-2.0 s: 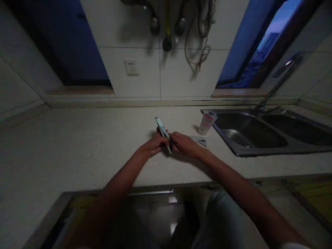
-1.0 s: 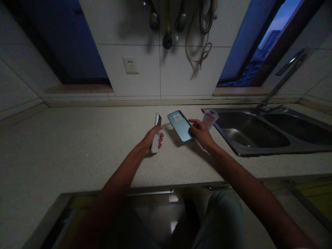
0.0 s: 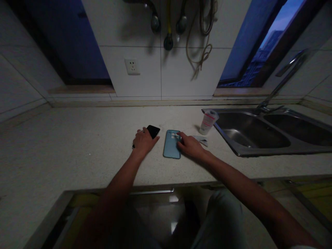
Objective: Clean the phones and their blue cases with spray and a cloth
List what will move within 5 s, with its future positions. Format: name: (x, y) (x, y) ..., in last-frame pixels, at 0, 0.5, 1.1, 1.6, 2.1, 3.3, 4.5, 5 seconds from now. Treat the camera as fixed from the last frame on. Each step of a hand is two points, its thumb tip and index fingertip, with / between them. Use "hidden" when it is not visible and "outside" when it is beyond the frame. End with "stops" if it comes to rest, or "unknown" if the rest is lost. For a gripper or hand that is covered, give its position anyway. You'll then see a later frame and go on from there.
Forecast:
smartphone with black screen and white back: (150, 133) (150, 134) (150, 135) (143, 142) (146, 141) stops
cleaner bottle with pink label: (208, 122) (208, 122) (208, 122) (208, 122) (209, 121) (181, 133) (205, 117) (218, 113)
left hand: (158, 136)/(144, 128) (159, 136)/(145, 132) (158, 135)/(146, 134) (163, 132)/(161, 125) (167, 137)/(169, 133) (172, 135)/(170, 131) (167, 128)/(171, 128) (199, 144)/(196, 140)
right hand: (179, 143)/(177, 134) (177, 142)/(175, 135) (177, 143)/(174, 137) (192, 124)/(189, 127) (202, 121)/(206, 119) (187, 134)/(179, 131) (214, 114)/(204, 117) (230, 113)/(219, 119)

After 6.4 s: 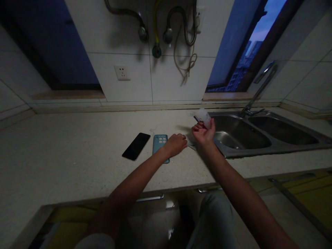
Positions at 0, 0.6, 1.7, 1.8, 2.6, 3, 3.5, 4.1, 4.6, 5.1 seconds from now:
cleaner bottle with pink label: (204, 118) (202, 118) (201, 120) (191, 125) (182, 131) (188, 127) (183, 132) (193, 124) (189, 126) (184, 131)
small gray cleaning cloth: (189, 142) (187, 145) (167, 139) (167, 140) (166, 140) (167, 139) (165, 141) (166, 140) (161, 143) (161, 145)
left hand: (187, 146)/(185, 146) (184, 147)/(183, 149) (163, 135)/(168, 132) (163, 134)/(169, 132) (163, 132)/(170, 130) (163, 132)/(170, 130) (164, 132)/(171, 131) (161, 131)/(168, 130) (165, 134)/(168, 133) (166, 138)/(170, 135)
right hand: (213, 119)/(205, 123) (212, 118)/(204, 123) (197, 118)/(196, 118) (184, 128)/(189, 124) (177, 135)/(183, 131) (184, 127)/(189, 126) (177, 135)/(183, 132) (196, 120)/(195, 121) (194, 120)/(191, 124) (177, 131)/(181, 133)

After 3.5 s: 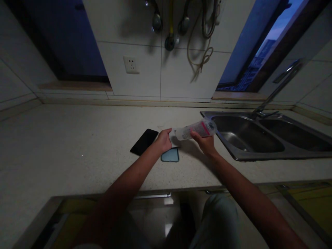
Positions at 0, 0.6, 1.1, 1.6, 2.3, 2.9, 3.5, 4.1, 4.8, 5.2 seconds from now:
blue cartoon phone case: (170, 154) (170, 154) (170, 154) (170, 154) (170, 154) (170, 154) (170, 154) (170, 154) (181, 146) (175, 141)
cleaner bottle with pink label: (196, 130) (207, 122) (201, 125) (196, 129) (208, 122) (203, 124) stops
small gray cleaning cloth: (174, 139) (175, 138) (170, 140) (170, 142) (169, 139) (167, 133) (176, 137) (180, 136) (180, 140) (178, 140)
left hand: (173, 130)/(181, 129) (170, 128)/(177, 127) (175, 132)/(178, 131) (176, 135)/(180, 133) (173, 127)/(175, 129) (166, 120)/(170, 124) (177, 123)/(180, 126) (168, 134)/(165, 135) (170, 132)/(169, 134) (167, 127)/(171, 128)
right hand: (189, 133)/(195, 131) (210, 118)/(208, 120) (207, 119)/(202, 123) (188, 130)/(192, 131) (198, 123)/(202, 124) (197, 127)/(203, 128) (175, 139)/(176, 129) (186, 129)/(188, 134) (183, 132)/(185, 135) (182, 133)/(183, 134)

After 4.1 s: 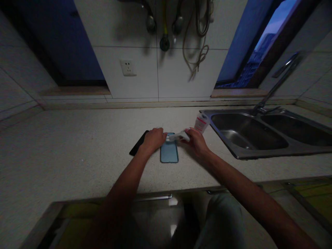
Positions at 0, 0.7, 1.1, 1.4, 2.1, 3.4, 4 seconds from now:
blue cartoon phone case: (169, 149) (176, 147) (169, 144) (169, 146) (167, 146) (171, 144) (172, 146)
small gray cleaning cloth: (178, 137) (179, 141) (177, 141) (180, 136) (165, 130) (171, 136) (174, 134)
left hand: (166, 134)/(164, 136) (169, 133)/(167, 135) (166, 128)/(170, 129) (165, 130)/(171, 130) (161, 126)/(168, 129) (161, 128)/(170, 129) (165, 126)/(172, 131)
right hand: (184, 129)/(186, 134) (181, 132)/(184, 135) (180, 133)/(182, 134) (187, 128)/(188, 131) (166, 140)/(160, 132) (169, 148)/(167, 136) (174, 133)/(171, 133)

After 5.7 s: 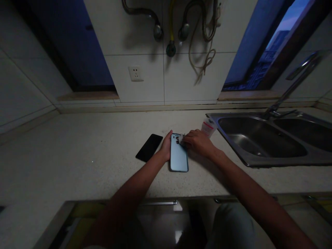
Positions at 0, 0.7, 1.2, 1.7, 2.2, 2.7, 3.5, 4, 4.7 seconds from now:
blue cartoon phone case: (179, 153) (179, 154) (180, 155) (177, 151) (174, 149) (177, 151) (176, 147) (171, 141) (171, 135)
small gray cleaning cloth: (182, 139) (180, 139) (179, 139) (174, 156) (181, 155) (182, 140) (175, 158) (183, 152) (188, 144)
left hand: (173, 131)/(179, 137) (174, 131)/(181, 135) (174, 132)/(181, 136) (170, 131)/(183, 134) (166, 131)/(180, 133) (171, 130)/(182, 134) (164, 127)/(175, 132) (156, 125)/(167, 129) (164, 125)/(169, 119)
right hand: (186, 143)/(184, 144) (181, 142)/(177, 141) (180, 141)/(175, 138) (177, 158)/(170, 157) (184, 161)/(179, 162) (183, 138)/(180, 136) (175, 162)/(173, 158) (181, 161)/(183, 151) (187, 144)/(183, 141)

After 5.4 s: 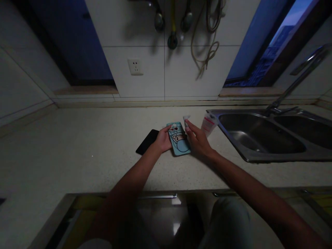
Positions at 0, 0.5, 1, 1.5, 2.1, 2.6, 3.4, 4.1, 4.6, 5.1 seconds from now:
blue cartoon phone case: (178, 139) (181, 142) (173, 132) (179, 141) (179, 145) (171, 136) (175, 139) (178, 146) (179, 150) (177, 145)
small gray cleaning cloth: (186, 122) (175, 131) (174, 141) (181, 126) (174, 130) (172, 145) (181, 129) (186, 127) (180, 130) (171, 143)
left hand: (173, 127)/(181, 124) (169, 125)/(183, 129) (161, 123)/(174, 121) (171, 125)/(182, 124) (169, 125)/(184, 130) (160, 126)/(176, 125) (167, 124)/(181, 125) (176, 125)/(190, 135) (175, 126)/(191, 135) (172, 122)/(179, 133)
right hand: (186, 129)/(183, 121) (175, 148)/(168, 138) (180, 152)/(174, 153) (181, 138)/(178, 126) (179, 148)/(171, 136) (179, 154)/(174, 156) (186, 128)/(182, 128) (186, 128)/(184, 124) (182, 136)/(177, 124) (176, 150)/(169, 146)

